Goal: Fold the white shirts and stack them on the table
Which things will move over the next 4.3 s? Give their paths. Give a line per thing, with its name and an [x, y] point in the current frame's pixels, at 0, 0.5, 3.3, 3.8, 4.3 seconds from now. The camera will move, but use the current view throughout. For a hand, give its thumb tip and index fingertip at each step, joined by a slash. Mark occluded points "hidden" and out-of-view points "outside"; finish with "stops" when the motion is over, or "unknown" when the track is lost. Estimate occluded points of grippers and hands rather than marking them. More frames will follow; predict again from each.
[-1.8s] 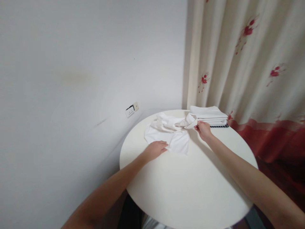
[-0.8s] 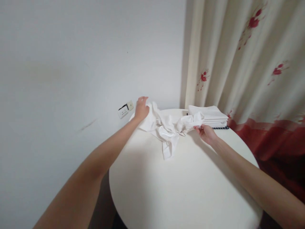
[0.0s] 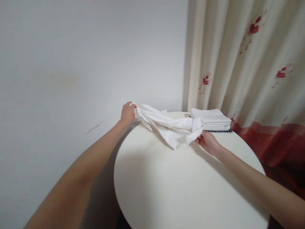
white long-sleeved shirt: [170, 128] [163, 136] [173, 151] [172, 152] [166, 159]
left hand: [134, 112]/[137, 109] [144, 127]/[145, 126] [143, 145]/[146, 140] [129, 149]/[134, 146] [133, 194]/[141, 175]
right hand: [196, 133]/[196, 131] [184, 145]/[183, 142] [214, 140]/[211, 135] [258, 138]/[261, 142] [236, 153]/[235, 145]

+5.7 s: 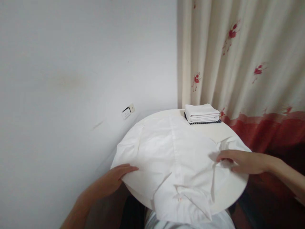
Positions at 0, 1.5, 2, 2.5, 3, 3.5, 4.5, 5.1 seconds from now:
white long-sleeved shirt: [174, 162] [166, 163] [164, 156] [164, 157] [164, 157] [163, 158] [167, 156] [167, 155]
left hand: [121, 179]/[136, 170] [137, 130]/[139, 128] [140, 125]/[141, 122] [152, 126]/[152, 122] [158, 135]/[160, 130] [167, 140]/[170, 135] stops

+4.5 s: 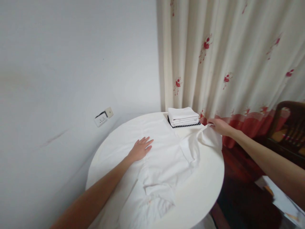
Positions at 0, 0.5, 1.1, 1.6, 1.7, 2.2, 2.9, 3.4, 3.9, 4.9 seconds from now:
left hand: [150, 147]/[153, 141] [150, 147]/[152, 141] [133, 173]/[140, 167] outside/[141, 210] outside/[140, 210] outside/[140, 211] [143, 204]/[149, 184] [136, 185]/[137, 170] [127, 187]/[121, 173] [146, 139]/[147, 134]
right hand: [211, 127]/[208, 128] [225, 139]/[224, 141] [177, 174]/[170, 175] outside/[154, 200] [172, 221]/[155, 201] [175, 223]/[162, 213] [154, 213]/[144, 189] [151, 180]/[148, 165] [153, 179]/[150, 165] [148, 138]/[147, 134]

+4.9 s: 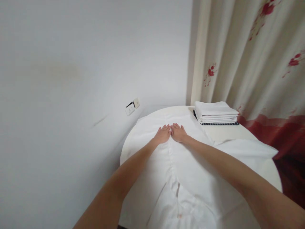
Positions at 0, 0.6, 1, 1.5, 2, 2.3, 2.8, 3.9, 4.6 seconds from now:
left hand: [170, 131]/[170, 126] [163, 119]/[161, 116] [151, 117]/[149, 114] [165, 130]/[164, 124] [171, 152]/[170, 141] [165, 153]/[164, 143] [164, 152]/[165, 144] [176, 134]/[176, 129] [174, 135]/[175, 133]
right hand: [172, 131]/[171, 126] [173, 115]/[175, 112] [179, 112]/[183, 109] [176, 126]/[177, 121] [174, 142]/[174, 135] [175, 145]/[175, 137] [174, 146]/[174, 137] [183, 138]/[183, 130] [186, 138]/[188, 135]

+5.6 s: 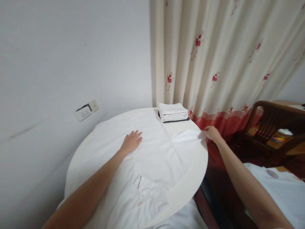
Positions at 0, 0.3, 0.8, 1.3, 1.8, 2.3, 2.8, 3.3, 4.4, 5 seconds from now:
white long-sleeved shirt: [142, 159] [141, 158] [141, 160] [139, 162] [140, 163] [134, 165] stops
left hand: [141, 138]/[142, 133] [140, 137]/[141, 133] [141, 138]/[141, 133] [137, 136]/[139, 132] [139, 137]/[141, 133] [138, 132]/[140, 128] [141, 132]/[142, 124] [137, 135]/[140, 121] [114, 112]/[116, 114] unknown
right hand: [204, 131]/[203, 132] [204, 133]/[204, 135] [195, 111]/[191, 109] [169, 131]/[165, 131] [182, 125]/[181, 125] [162, 111]/[158, 110] [155, 114]/[151, 112] [146, 131]/[146, 130] [161, 125]/[166, 128] [161, 134]/[161, 134]

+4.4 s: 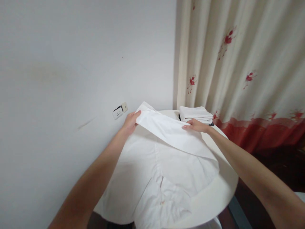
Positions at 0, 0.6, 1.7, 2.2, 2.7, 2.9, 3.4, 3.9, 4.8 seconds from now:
white long-sleeved shirt: [160, 160] [158, 162] [156, 162] [155, 163] [155, 164] [155, 164] [158, 163] stops
right hand: [184, 128]/[188, 131] [182, 137]/[182, 137] [203, 172]/[199, 169] unknown

